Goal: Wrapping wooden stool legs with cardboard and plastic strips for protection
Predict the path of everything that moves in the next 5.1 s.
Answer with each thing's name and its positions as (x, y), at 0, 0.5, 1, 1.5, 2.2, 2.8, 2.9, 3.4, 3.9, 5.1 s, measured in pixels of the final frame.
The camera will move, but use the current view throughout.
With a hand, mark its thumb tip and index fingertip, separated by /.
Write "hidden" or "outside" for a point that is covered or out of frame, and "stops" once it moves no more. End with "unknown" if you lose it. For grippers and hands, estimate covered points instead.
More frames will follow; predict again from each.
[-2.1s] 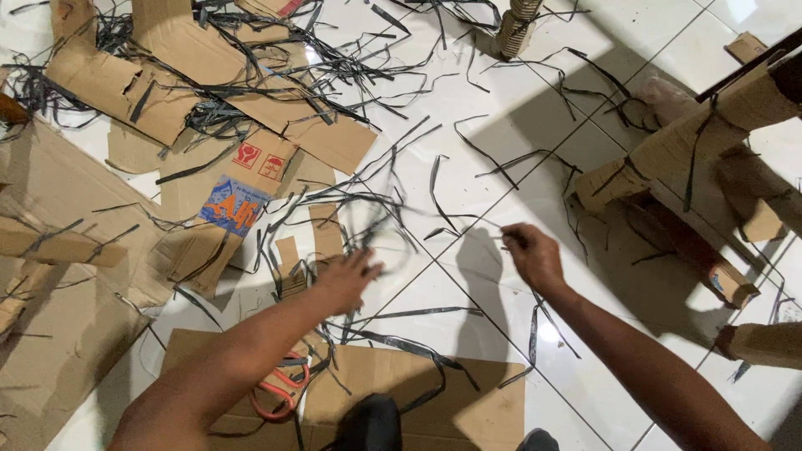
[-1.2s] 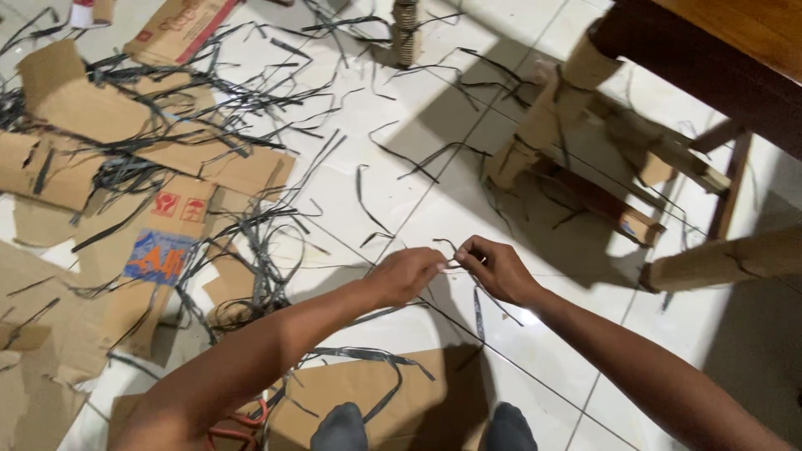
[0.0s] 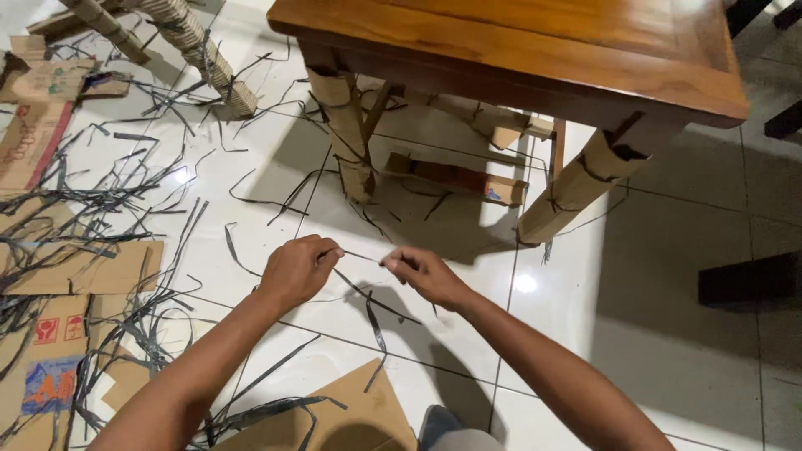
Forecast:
thin black plastic strip: (361, 257) (478, 264) (638, 260) (581, 231) (539, 226) (531, 221) (533, 219) (530, 222) (561, 230) (527, 243)
left hand: (333, 253)/(337, 257) (407, 243)/(400, 241) (524, 243)/(516, 227) (561, 227)/(547, 205) (553, 228)/(546, 207) (536, 232)/(520, 199) (543, 229)/(535, 173) (506, 210)/(510, 213) (529, 230)/(524, 236) (538, 238)/(530, 240)
right hand: (388, 261)/(390, 271) (506, 273)/(505, 281) (646, 258)/(642, 261) (591, 234)/(583, 233) (533, 230)/(548, 206) (525, 226)/(532, 204) (525, 224)/(533, 199) (524, 224)/(533, 206) (576, 241)/(565, 238) (529, 256)/(524, 256)

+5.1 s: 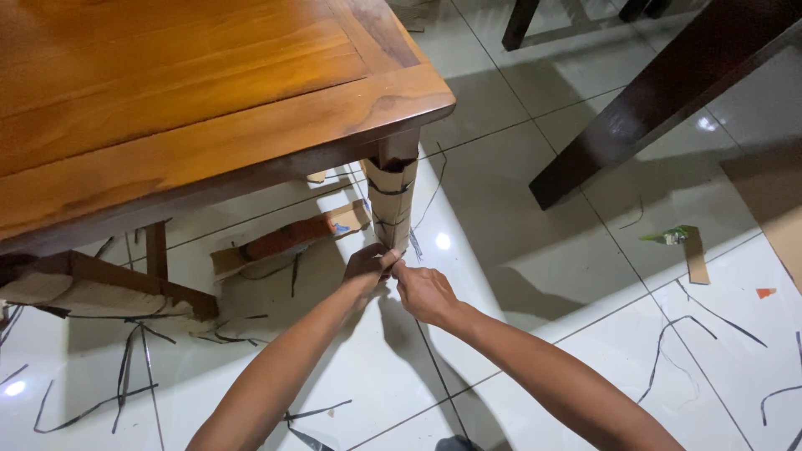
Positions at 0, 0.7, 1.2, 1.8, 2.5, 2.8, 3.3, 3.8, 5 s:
thin black plastic strip: (393, 263) (397, 251) (391, 262) (397, 259) (397, 252) (398, 247) (395, 254) stops
left hand: (400, 251)/(396, 255) (392, 257)/(389, 258) (389, 265)/(395, 270) (386, 252)/(386, 252) stops
right hand: (401, 279)/(398, 279) (403, 250)/(403, 248) (389, 253)/(394, 256) (404, 268)/(409, 271) (418, 260)/(406, 253) (412, 249)/(410, 250) (413, 260)/(410, 263) (409, 266)/(406, 269) (401, 261)/(400, 257)

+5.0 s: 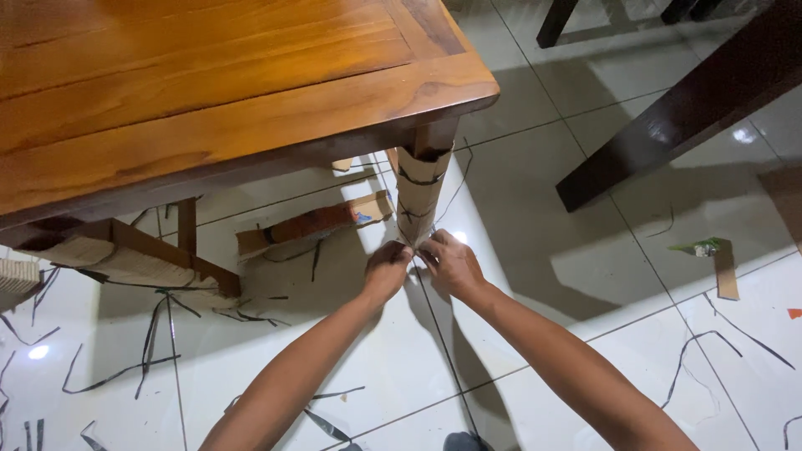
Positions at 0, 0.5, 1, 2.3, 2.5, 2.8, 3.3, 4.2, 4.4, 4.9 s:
left hand: (407, 248)/(408, 253) (389, 230)/(411, 244) (407, 250)/(408, 251) (400, 246)/(401, 239) (403, 245)/(404, 239) (406, 237)/(407, 239) (403, 248)/(407, 250) (393, 239)/(404, 235) (392, 252)/(408, 240) (398, 255)/(403, 254)
right hand: (422, 255)/(421, 250) (417, 251)/(421, 252) (415, 249)/(415, 250) (428, 256)/(424, 249) (422, 254)/(420, 247) (427, 257)/(423, 254) (435, 244)/(434, 245) (443, 251)/(427, 247) (435, 251)/(419, 245) (425, 263)/(421, 260)

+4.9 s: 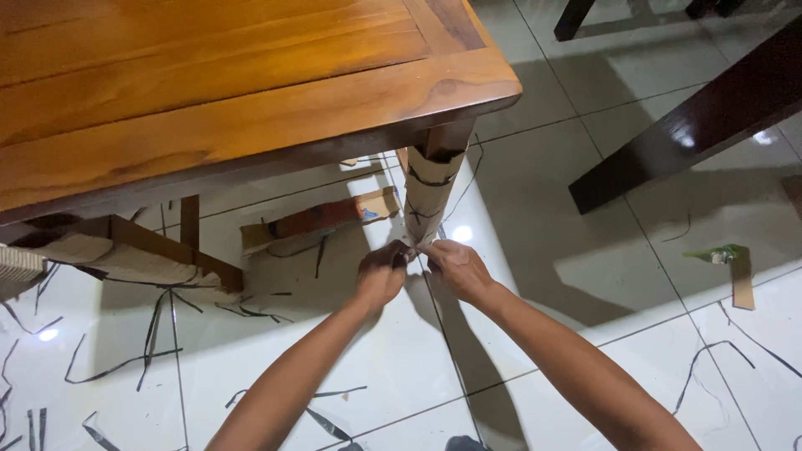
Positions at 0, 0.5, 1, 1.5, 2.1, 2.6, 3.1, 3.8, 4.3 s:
left hand: (403, 255)/(409, 254) (400, 249)/(407, 250) (413, 238)/(415, 239) (416, 242)/(414, 239) (417, 236)/(417, 241) (416, 238)/(419, 244) (415, 237)/(419, 248) (418, 242)/(418, 246) (419, 243)/(418, 246)
right hand: (431, 264)/(427, 261) (422, 259)/(423, 255) (423, 253)/(421, 247) (423, 248)/(425, 248) stops

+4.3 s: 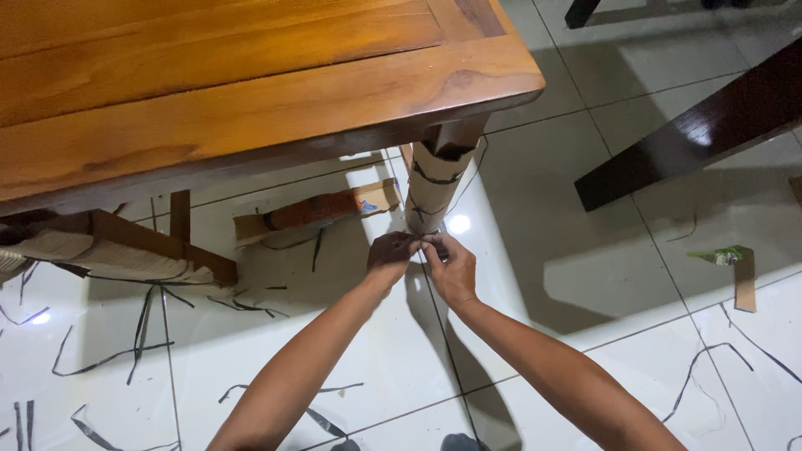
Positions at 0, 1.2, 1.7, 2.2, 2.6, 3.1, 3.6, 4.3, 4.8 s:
right hand: (424, 243)/(425, 241) (420, 246)/(422, 242) (419, 246)/(419, 241) (422, 247)/(422, 241) (433, 250)/(432, 249) (437, 253)/(437, 256) (429, 255)/(438, 268) (428, 258)/(434, 273) (433, 263)/(439, 278)

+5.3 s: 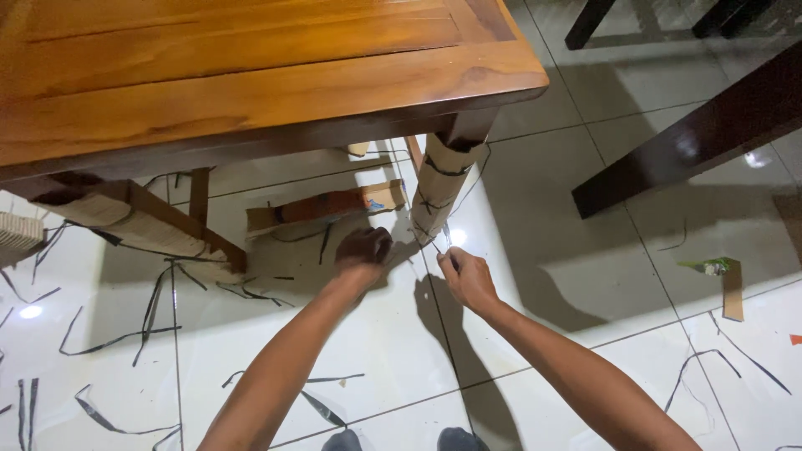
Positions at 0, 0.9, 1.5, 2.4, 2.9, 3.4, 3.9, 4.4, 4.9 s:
wooden stool with cardboard-wrapped legs: (266, 85) (266, 85) (266, 85) (266, 85) (266, 85) (272, 92) (260, 42) (258, 32) (269, 33)
long cardboard piece with red and blue print: (326, 208) (326, 208) (326, 208) (326, 208) (326, 208) (326, 208) (327, 210) (346, 217) (387, 217)
left hand: (388, 243)/(388, 246) (362, 272)/(349, 272) (327, 277)/(322, 278) (274, 295)/(274, 291) (226, 157)/(218, 102) (205, 108)/(222, 59) (229, 65)/outside (228, 31)/outside (220, 7)/outside
right hand: (442, 258)/(449, 273) (441, 272)/(449, 285) (429, 278)/(440, 291) (373, 276)/(381, 267) (371, 251)/(374, 239) (382, 251)/(384, 249) (387, 242)/(371, 229) (409, 259)/(401, 259) (444, 253)/(436, 248)

